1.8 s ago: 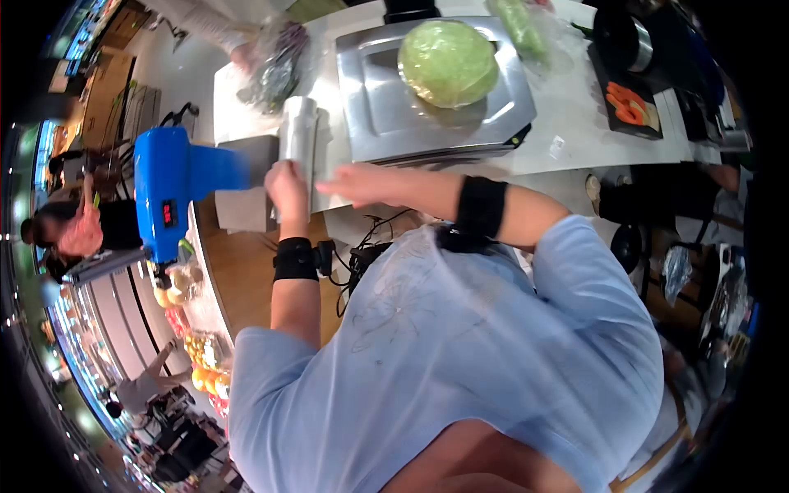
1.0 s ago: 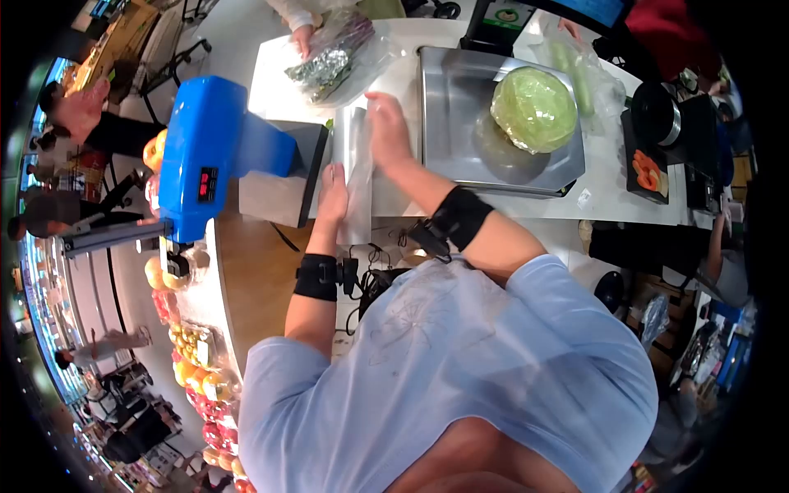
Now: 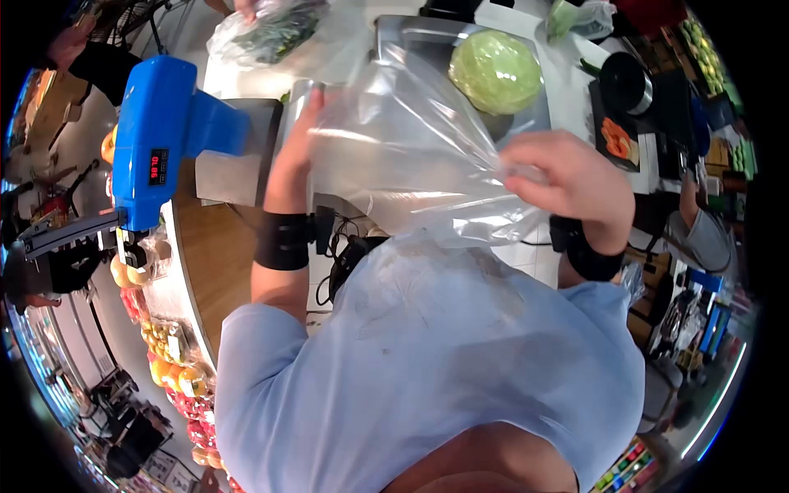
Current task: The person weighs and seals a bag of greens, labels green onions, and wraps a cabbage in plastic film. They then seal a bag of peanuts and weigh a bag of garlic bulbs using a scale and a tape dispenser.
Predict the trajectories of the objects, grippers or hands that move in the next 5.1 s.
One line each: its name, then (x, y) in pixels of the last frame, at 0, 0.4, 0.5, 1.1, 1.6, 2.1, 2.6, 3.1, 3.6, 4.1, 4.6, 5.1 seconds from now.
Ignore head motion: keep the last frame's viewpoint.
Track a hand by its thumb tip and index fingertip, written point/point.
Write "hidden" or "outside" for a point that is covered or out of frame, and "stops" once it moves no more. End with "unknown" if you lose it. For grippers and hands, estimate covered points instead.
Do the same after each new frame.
green cabbage: (496, 71) (496, 71) (496, 71) (496, 71) (496, 71) (495, 61) (510, 90) (441, 215) (376, 147) (363, 191) (320, 174) (303, 156)
clear plastic produce bag: (419, 154) (411, 169) (409, 175) (400, 170) (414, 154) (392, 168) (411, 161) (421, 146) (299, 117) (345, 188) (306, 172) (296, 147)
roll of plastic bags: (300, 136) (339, 106) stops
left hand: (325, 91)/(327, 91) (315, 151)/(348, 149) (296, 148)/(326, 143) (425, 194)/(399, 194) (335, 172)/(349, 163) (341, 159)/(330, 176) (365, 140)/(344, 147) (429, 159)/(399, 138) (432, 192)/(364, 128) (292, 236)/(317, 176) (283, 191)/(308, 169) (254, 183)/(272, 170)
right hand: (515, 177)/(514, 167) (571, 110)/(518, 84) (546, 125)/(487, 106) (444, 186)/(444, 190) (473, 134)/(475, 137) (516, 78)/(524, 31) (539, 96)/(528, 67) (492, 175)/(435, 151) (421, 117)/(388, 123) (406, 142)/(399, 81) (335, 146)/(323, 108) (301, 69)/(287, 73)

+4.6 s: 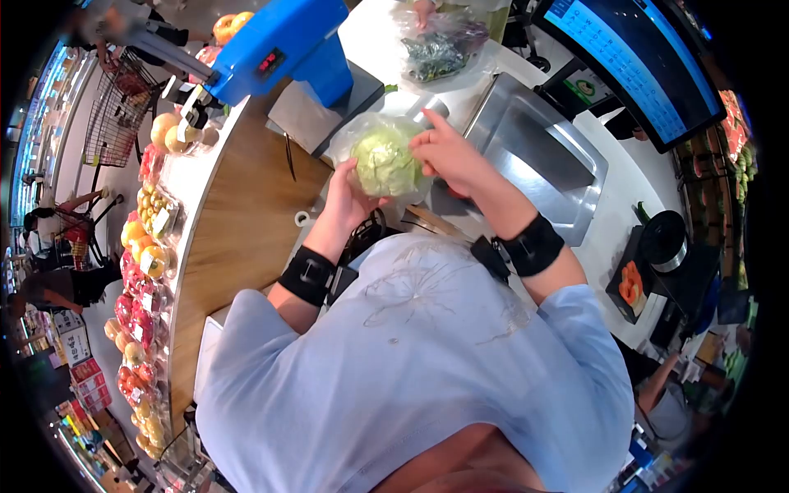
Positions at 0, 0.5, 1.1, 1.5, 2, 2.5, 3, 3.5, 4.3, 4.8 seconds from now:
green cabbage: (386, 161) (383, 139) (398, 145) (409, 202) (415, 174) (418, 189) (447, 204) (441, 187) (481, 217) (416, 206)
clear plastic produce bag: (380, 150) (386, 126) (363, 118) (374, 176) (384, 141) (393, 162) (416, 175) (413, 165) (447, 200) (402, 186)
white price label: hidden hidden hidden hidden hidden hidden (563, 263) (553, 265) (492, 249) hidden
left hand: (352, 153)/(381, 150) (333, 131)/(352, 132) (268, 27)/(346, 11) (370, 87)/(340, 35) (345, 98)/(369, 66) (344, 77)/(384, 103) (382, 92)/(397, 139) (353, 76)/(394, 112) (402, 114)/(422, 174) (420, 96)/(396, 134)
right hand: (418, 145)/(424, 112) (431, 72)/(418, 67) (382, 47)/(357, 24) (360, 86)/(337, 86) (538, 248)/(551, 217) (557, 260)/(562, 256) (564, 267)/(572, 263) (564, 269)/(564, 267) (515, 169)/(498, 132) (516, 237)/(494, 136)

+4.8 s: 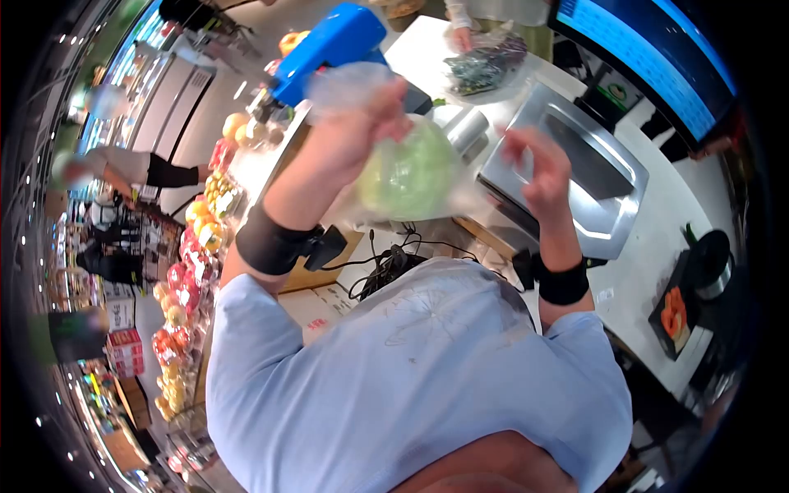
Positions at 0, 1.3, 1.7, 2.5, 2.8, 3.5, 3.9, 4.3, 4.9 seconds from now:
green cabbage: (407, 170) (288, 146) (303, 134) (401, 116) (418, 93) (486, 49) (516, 39) stops
clear plastic produce bag: (401, 158) (280, 142) (293, 127) (391, 96) (418, 77) (492, 44) (523, 32) stops
bag of leafy greens: (483, 64) (483, 64) (483, 64) (491, 68) (554, 123) (592, 184) (585, 176) stops
left hand: (405, 83)/(391, 114) (255, 97)/(252, 98) (256, 94)/(257, 89) (364, 41)/(366, 47) (412, 10)/(406, 11) (486, 19)/(464, 3) (571, 66)/(570, 53) (601, 28)/(599, 11) (603, 15)/(599, 1)
right hand: (504, 204)/(486, 119) (278, 118)/(283, 115) (308, 116)/(321, 101) (492, 17)/(498, 19) (602, 59)/(596, 61) (584, 147)/(598, 141) (642, 246)/(641, 246) (617, 288)/(609, 293) (618, 281)/(611, 288)

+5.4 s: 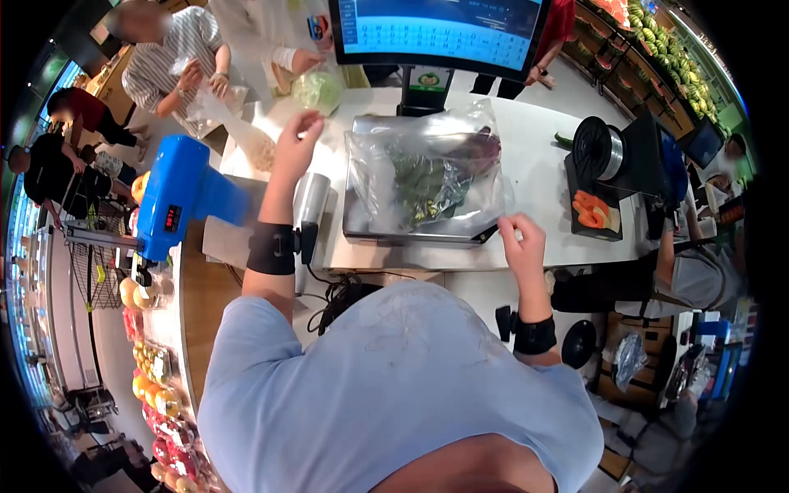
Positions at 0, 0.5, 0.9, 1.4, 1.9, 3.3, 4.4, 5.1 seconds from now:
bag of leafy greens: (429, 176) (426, 172) (417, 160) (382, 231) (390, 246) (391, 205) (343, 246) (286, 279)
left hand: (321, 119)/(319, 110) (346, 134)/(346, 145) (379, 101)/(397, 120) (351, 246)/(370, 147) (343, 173)/(378, 173) (212, 143)/(248, 194) (328, 112)/(348, 154) (243, 162)/(259, 160)
right hand: (500, 218)/(503, 221) (389, 221)/(375, 183) (435, 146)/(434, 137) (390, 162)/(384, 139) (395, 165)/(386, 117) (417, 229)/(416, 212) (339, 247)/(331, 188) (239, 226)/(230, 243)

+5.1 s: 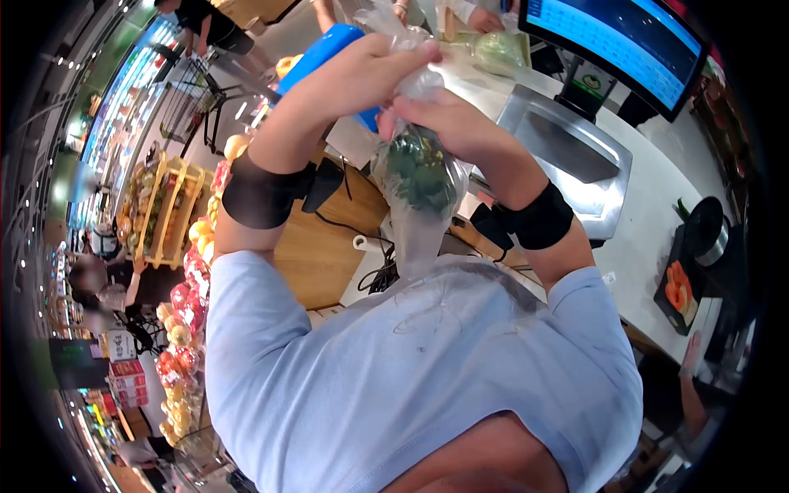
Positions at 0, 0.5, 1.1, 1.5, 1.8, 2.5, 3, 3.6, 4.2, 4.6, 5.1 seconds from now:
bag of leafy greens: (419, 170) (394, 199) (399, 115) (438, 59) outside hidden hidden hidden hidden hidden hidden
bag of peanuts: (408, 70) (408, 70) (408, 70) (408, 70) (408, 70) (405, 74) (420, 69) (535, 104) (503, 110) (527, 138) (580, 177)
left hand: (421, 56)/(431, 65) (380, 198)/(337, 142) (327, 112)/(319, 103) (362, 167)/(355, 170) (372, 175)/(367, 175) (405, 195)/(404, 191) (400, 176)/(403, 177) (461, 152)/(458, 141) (482, 143)/(497, 132) (510, 148)/(521, 145) (530, 200)/(524, 202)
right hand: (395, 107)/(376, 121) (351, 165)/(344, 172) (386, 35)/(387, 60) (419, 2)/(417, 9) outside (375, 46)/(404, 17) (389, 9)/(391, 14) outside/(526, 6) (553, 29)/(542, 33) (593, 54)/(579, 54) (621, 122)/(613, 118)

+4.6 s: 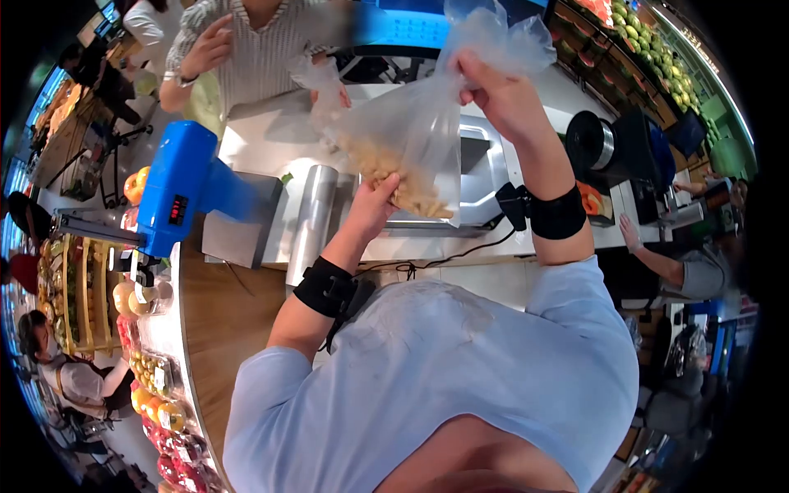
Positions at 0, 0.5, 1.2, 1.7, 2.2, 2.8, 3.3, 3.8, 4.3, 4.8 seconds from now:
bag of peanuts: (401, 154) (465, 164) (457, 155) (457, 155) (457, 155) (461, 163) (467, 172) (466, 180) (483, 200) (498, 171)
left hand: (393, 172)/(399, 163) (431, 209)/(424, 213) (428, 124)/(419, 116) (412, 22)/(409, 7) (402, 114)/(391, 100) (495, 147)/(482, 109) (466, 94)/(479, 103) (474, 90)/(485, 105) (539, 165)/(541, 158) (511, 81)/(518, 96)
right hand: (466, 56)/(451, 60) (491, 101)/(481, 101) (536, 152)/(535, 147) (511, 220)/(510, 232) (514, 223)/(514, 230) (502, 226)/(507, 220) (500, 225)/(503, 222) (557, 192)/(553, 187) (571, 207)/(548, 153) (579, 197)/(561, 163)

